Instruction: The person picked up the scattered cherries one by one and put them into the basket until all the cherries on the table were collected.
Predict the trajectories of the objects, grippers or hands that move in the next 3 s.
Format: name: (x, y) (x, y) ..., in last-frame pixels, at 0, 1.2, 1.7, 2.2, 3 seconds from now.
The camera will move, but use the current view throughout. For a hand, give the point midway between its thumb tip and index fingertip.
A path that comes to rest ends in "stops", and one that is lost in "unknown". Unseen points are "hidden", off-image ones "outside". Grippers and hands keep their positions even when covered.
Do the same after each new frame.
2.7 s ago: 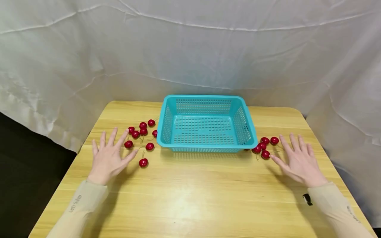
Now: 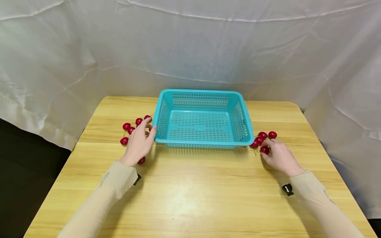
red cherry: (265, 150) (267, 128) (255, 115) (245, 109) (219, 100)
right hand: (263, 149) (266, 129) (254, 115) (243, 109) (218, 101)

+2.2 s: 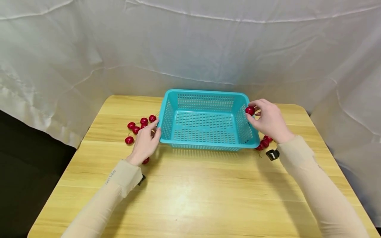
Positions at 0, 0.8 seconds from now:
red cherry: (250, 110) (225, 102)
right hand: (248, 111) (223, 103)

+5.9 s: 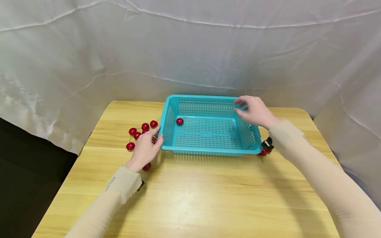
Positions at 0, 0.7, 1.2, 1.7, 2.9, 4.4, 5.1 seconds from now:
red cherry: hidden (281, 143) (281, 143) (281, 143) (283, 141) (278, 122) (256, 104)
right hand: (236, 107) (275, 120) (279, 134) (277, 141) (279, 142) (275, 123) (252, 106)

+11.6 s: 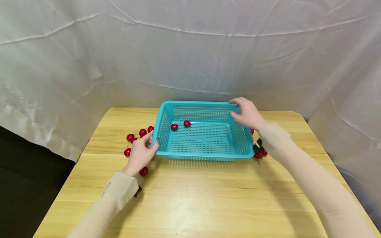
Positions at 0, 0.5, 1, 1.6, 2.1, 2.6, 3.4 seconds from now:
red cherry: hidden (267, 146) (267, 146) (267, 146) (268, 145) (270, 140) (257, 116)
right hand: (231, 108) (262, 118) (265, 142) (265, 148) (266, 147) (267, 142) (254, 117)

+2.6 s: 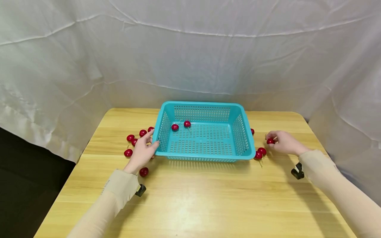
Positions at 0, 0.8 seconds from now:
red cherry: (271, 141) (258, 117)
right hand: (268, 143) (254, 118)

